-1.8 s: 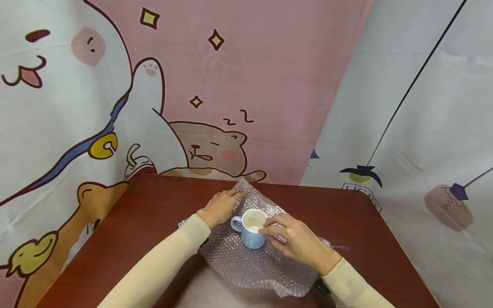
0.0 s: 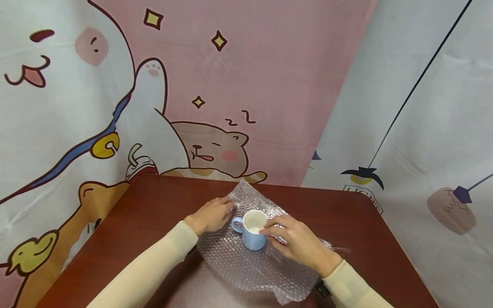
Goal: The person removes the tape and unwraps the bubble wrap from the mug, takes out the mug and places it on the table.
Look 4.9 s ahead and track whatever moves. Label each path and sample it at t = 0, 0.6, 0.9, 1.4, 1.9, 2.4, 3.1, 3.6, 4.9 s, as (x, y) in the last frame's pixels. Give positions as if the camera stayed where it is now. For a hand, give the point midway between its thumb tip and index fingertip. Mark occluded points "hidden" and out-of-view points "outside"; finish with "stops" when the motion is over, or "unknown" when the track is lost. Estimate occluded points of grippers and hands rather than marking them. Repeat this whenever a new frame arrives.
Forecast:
left hand: (238, 211) (232, 219) (231, 224) (233, 230) (235, 234) unknown
right hand: (270, 238) (270, 237) (270, 237) (271, 237) (271, 238) (271, 238) (270, 238) (268, 236) (253, 228)

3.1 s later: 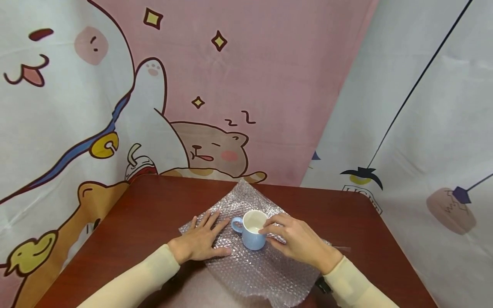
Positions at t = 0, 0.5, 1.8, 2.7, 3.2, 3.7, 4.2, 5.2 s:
light blue mug: (254, 230) (254, 230) (254, 231) (253, 231) (253, 231) (254, 231) (254, 231) (266, 215)
right hand: (270, 239) (268, 237) (253, 228) (248, 230) (246, 230) (246, 231) (246, 231) (262, 212)

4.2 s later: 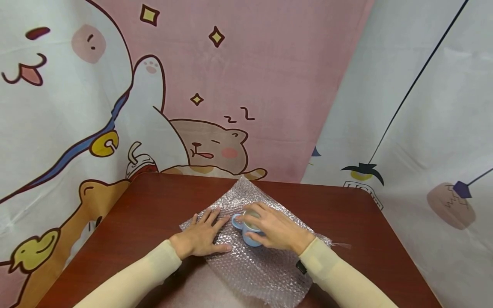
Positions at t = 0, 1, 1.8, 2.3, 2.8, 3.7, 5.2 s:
light blue mug: (254, 228) (266, 212) (292, 199) (302, 196) (307, 199) stops
right hand: (246, 228) (262, 209) (289, 192) (299, 189) (305, 191) (305, 192) (300, 202)

